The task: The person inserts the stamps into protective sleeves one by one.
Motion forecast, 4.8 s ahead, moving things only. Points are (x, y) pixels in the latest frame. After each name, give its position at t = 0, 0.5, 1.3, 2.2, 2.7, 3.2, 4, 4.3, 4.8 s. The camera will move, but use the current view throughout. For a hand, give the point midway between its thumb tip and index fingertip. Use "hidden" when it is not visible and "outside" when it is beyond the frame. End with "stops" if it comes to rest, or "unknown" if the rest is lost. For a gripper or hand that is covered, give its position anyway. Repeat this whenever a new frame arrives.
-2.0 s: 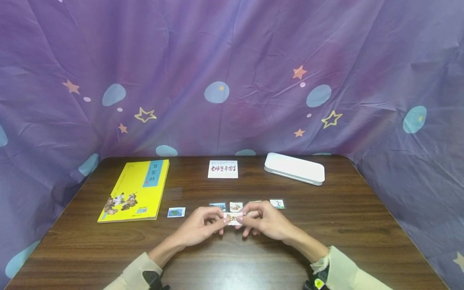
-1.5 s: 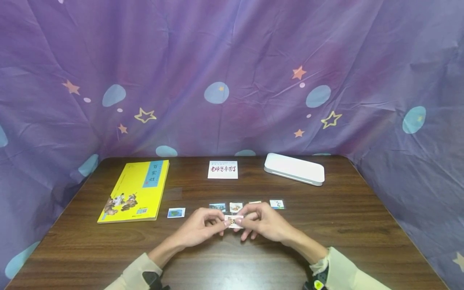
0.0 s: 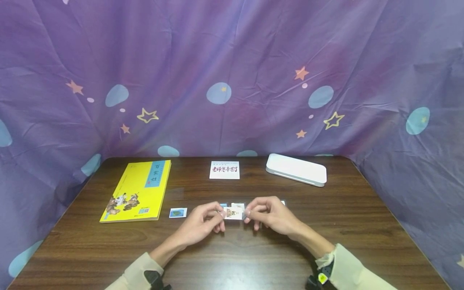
white stamp with brown figure: (233, 213) (233, 213) (235, 211) (235, 211) (235, 210) (235, 211) (226, 210) (212, 202) (198, 204)
clear plastic stamp sleeve: (236, 214) (236, 214) (235, 212) (235, 211) (235, 210) (235, 211) (226, 210) (213, 202) (199, 204)
left hand: (234, 215) (233, 214) (233, 213) (233, 213) (233, 213) (233, 212) (227, 214) (207, 208) (189, 210)
right hand: (252, 212) (251, 211) (251, 210) (242, 210) (240, 211) (241, 211) (234, 205) (221, 199) (206, 200)

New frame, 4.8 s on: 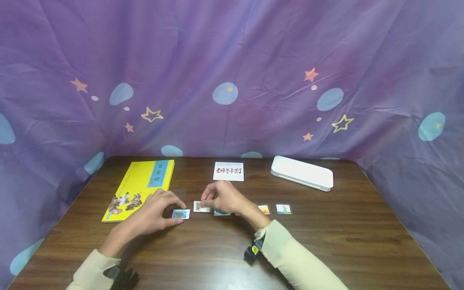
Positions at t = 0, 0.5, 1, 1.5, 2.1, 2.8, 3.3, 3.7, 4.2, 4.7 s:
blue and green stamp: (181, 214) (181, 215) (182, 215) (182, 210) (184, 206) (198, 209) (220, 204) (224, 214) (225, 216) (226, 218)
clear plastic stamp sleeve: (178, 194) (178, 194) (178, 194) (178, 194) (191, 193) (209, 191) (233, 211) (246, 219) stops
left hand: (192, 212) (190, 212) (192, 212) (193, 207) (196, 202) (209, 206) (226, 202) (232, 212) (233, 214) (233, 216)
right hand: (210, 202) (210, 205) (204, 199) (189, 188) (194, 193) (217, 189) (244, 207) (255, 216) stops

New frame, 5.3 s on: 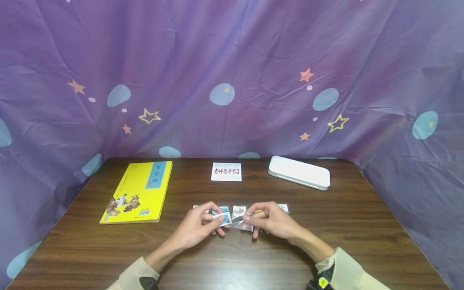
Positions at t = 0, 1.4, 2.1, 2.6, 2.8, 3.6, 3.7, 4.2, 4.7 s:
blue and green stamp: (223, 219) (225, 217) (226, 221) (227, 221) (228, 222) (228, 224) stops
left hand: (231, 216) (232, 215) (234, 218) (235, 219) (235, 220) (235, 221) (235, 221) (237, 225) (235, 226)

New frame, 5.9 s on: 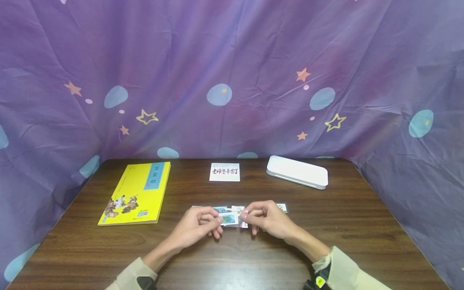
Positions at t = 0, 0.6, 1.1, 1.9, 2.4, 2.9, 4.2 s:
blue and green stamp: (228, 218) (230, 221) (229, 218) (231, 220) (232, 221) (232, 221) (184, 206)
clear plastic stamp sleeve: (237, 219) (236, 220) (236, 218) (236, 220) (235, 221) (235, 220) (185, 206)
left hand: (230, 219) (231, 221) (230, 219) (231, 220) (232, 220) (232, 220) (187, 203)
right hand: (248, 216) (247, 216) (248, 215) (248, 215) (248, 216) (247, 217) (201, 201)

